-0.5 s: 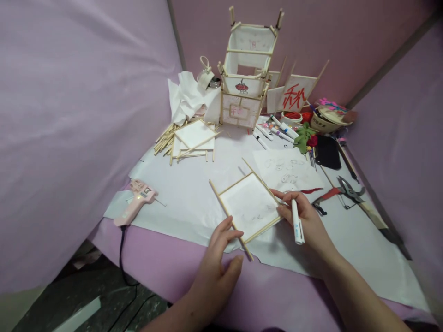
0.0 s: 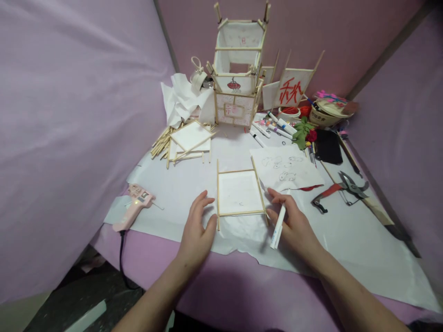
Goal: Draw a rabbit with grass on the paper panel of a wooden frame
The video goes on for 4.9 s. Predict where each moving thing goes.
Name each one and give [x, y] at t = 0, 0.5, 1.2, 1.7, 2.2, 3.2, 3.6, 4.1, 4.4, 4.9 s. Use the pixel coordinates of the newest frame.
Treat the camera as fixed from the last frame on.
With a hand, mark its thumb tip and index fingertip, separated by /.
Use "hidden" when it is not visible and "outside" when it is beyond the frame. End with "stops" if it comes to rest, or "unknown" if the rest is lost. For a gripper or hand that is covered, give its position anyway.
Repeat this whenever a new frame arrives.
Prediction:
wooden frame with faintly sketched paper panel: [240, 193] [243, 184] [248, 185] [248, 185] [248, 185] [242, 186] [248, 198] [254, 207] stops
wooden frame with blank paper panel: [191, 136] [191, 136] [190, 135] [223, 177] [269, 200] [292, 164] [280, 157] [258, 159] [253, 160] [243, 162]
all-white pen: [278, 227] [272, 221] [272, 220] [277, 222] [359, 212] [362, 211] [340, 194] [307, 177] [291, 183] [275, 181]
left hand: [212, 215]/[214, 201] [226, 214]/[228, 194] [182, 149]/[185, 151] [189, 204]/[196, 202] [222, 195]/[232, 196] [220, 196]/[225, 182] [229, 214]/[232, 199] [238, 223]/[238, 204] [237, 221]/[239, 204] [234, 220]/[238, 204]
right hand: [268, 211]/[271, 205] [263, 210]/[266, 205] [264, 212]/[265, 205] [269, 208]/[271, 203] [313, 189]/[318, 195] [320, 187]/[335, 190] [306, 176]/[319, 178] [282, 166]/[292, 168] [276, 168]/[281, 169] [274, 167]/[273, 163]

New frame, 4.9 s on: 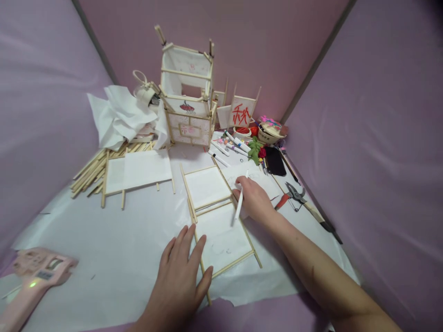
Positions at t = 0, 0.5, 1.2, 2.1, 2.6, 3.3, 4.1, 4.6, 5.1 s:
all-white pen: [239, 203] [239, 185] stops
white marker with black tip: [220, 160] [220, 160] hidden [301, 289] [268, 250] [245, 257] stops
small white marker cap: hidden hidden hidden [234, 321] [222, 281] [213, 248] stops
left hand: [203, 262]/[206, 239] [201, 262]/[205, 240] [205, 259]/[202, 239] [238, 331]/outside [220, 254]/[217, 237] [219, 258]/[212, 250] [221, 260]/[213, 250] stops
right hand: [237, 189]/[236, 185] [244, 164]/[234, 155] [238, 158]/[237, 156] [300, 267]/[303, 294] [246, 243]/[248, 242] [230, 252]/[231, 253] stops

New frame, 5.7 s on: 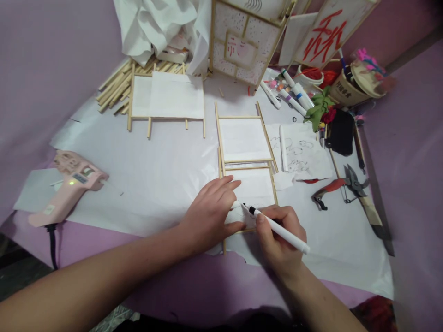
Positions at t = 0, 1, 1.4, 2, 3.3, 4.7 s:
white marker with black tip: [278, 230] [277, 209] [275, 210] [274, 209] [270, 212] [277, 214]
left hand: [241, 223]/[234, 210] [241, 216]/[233, 210] stops
right hand: [260, 216]/[262, 219] [260, 200]/[264, 206] [258, 202]/[262, 206] [258, 200]/[261, 206] [253, 204]/[257, 210] [260, 204]/[265, 214]

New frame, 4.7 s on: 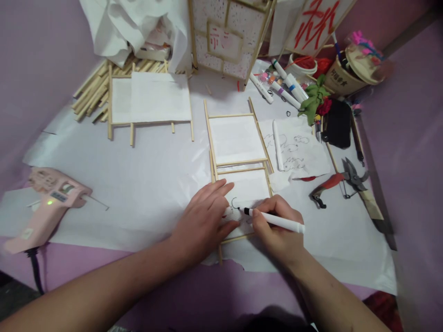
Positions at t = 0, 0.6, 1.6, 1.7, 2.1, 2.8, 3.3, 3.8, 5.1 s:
white marker with black tip: [273, 219] [275, 218] [291, 219] [290, 220] [286, 220] [277, 221] [270, 216] [271, 213] [270, 211]
small white marker cap: [228, 211] [228, 211] [228, 211] [227, 212] [235, 205] [232, 201] stops
left hand: [234, 220]/[228, 215] [236, 220]/[228, 214] [234, 220]/[227, 216] [235, 219]/[229, 216] [242, 215]/[241, 204] [239, 212]/[232, 207] stops
right hand: [255, 210]/[261, 220] [257, 208]/[263, 218] [270, 208]/[275, 214] [270, 208]/[275, 215] [269, 209]/[274, 217] [258, 211]/[262, 217] [256, 208]/[258, 213] [256, 204]/[261, 214] [257, 201]/[260, 211]

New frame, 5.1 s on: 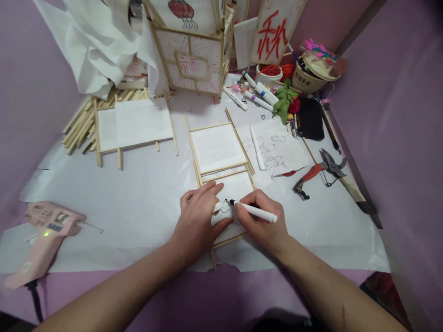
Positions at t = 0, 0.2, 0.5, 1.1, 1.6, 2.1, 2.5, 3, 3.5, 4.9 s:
left hand: [226, 215]/[221, 210] [226, 215]/[222, 208] [226, 215]/[225, 198] [225, 214]/[222, 208] [225, 215]/[221, 210] [227, 216]/[220, 212] [226, 217]/[219, 213] [227, 216]/[219, 212] [225, 214]/[220, 211] [230, 209]/[225, 206]

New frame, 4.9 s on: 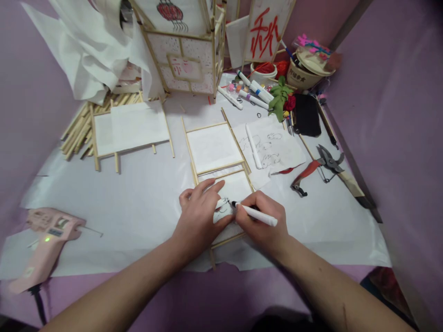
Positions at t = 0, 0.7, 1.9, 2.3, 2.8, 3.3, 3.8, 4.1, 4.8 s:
white marker with black tip: [254, 213] [256, 213] [259, 212] [261, 214] [263, 217] [263, 221] [261, 224] stops
small white marker cap: [220, 203] [220, 203] [220, 203] [220, 203] [221, 203] [221, 203] [222, 202] [228, 202] [230, 202]
left hand: [228, 209]/[222, 205] [228, 211]/[221, 206] [229, 213]/[223, 201] [228, 212]/[222, 203] [228, 213]/[226, 193] [229, 214]/[226, 192] [228, 215]/[224, 201] [233, 213]/[230, 201] [232, 212]/[234, 198]
right hand: [242, 204]/[245, 215] [243, 204]/[247, 213] [246, 203]/[250, 211] [248, 204]/[252, 213] [249, 206]/[254, 216] [249, 209]/[253, 219] [247, 212]/[252, 223] stops

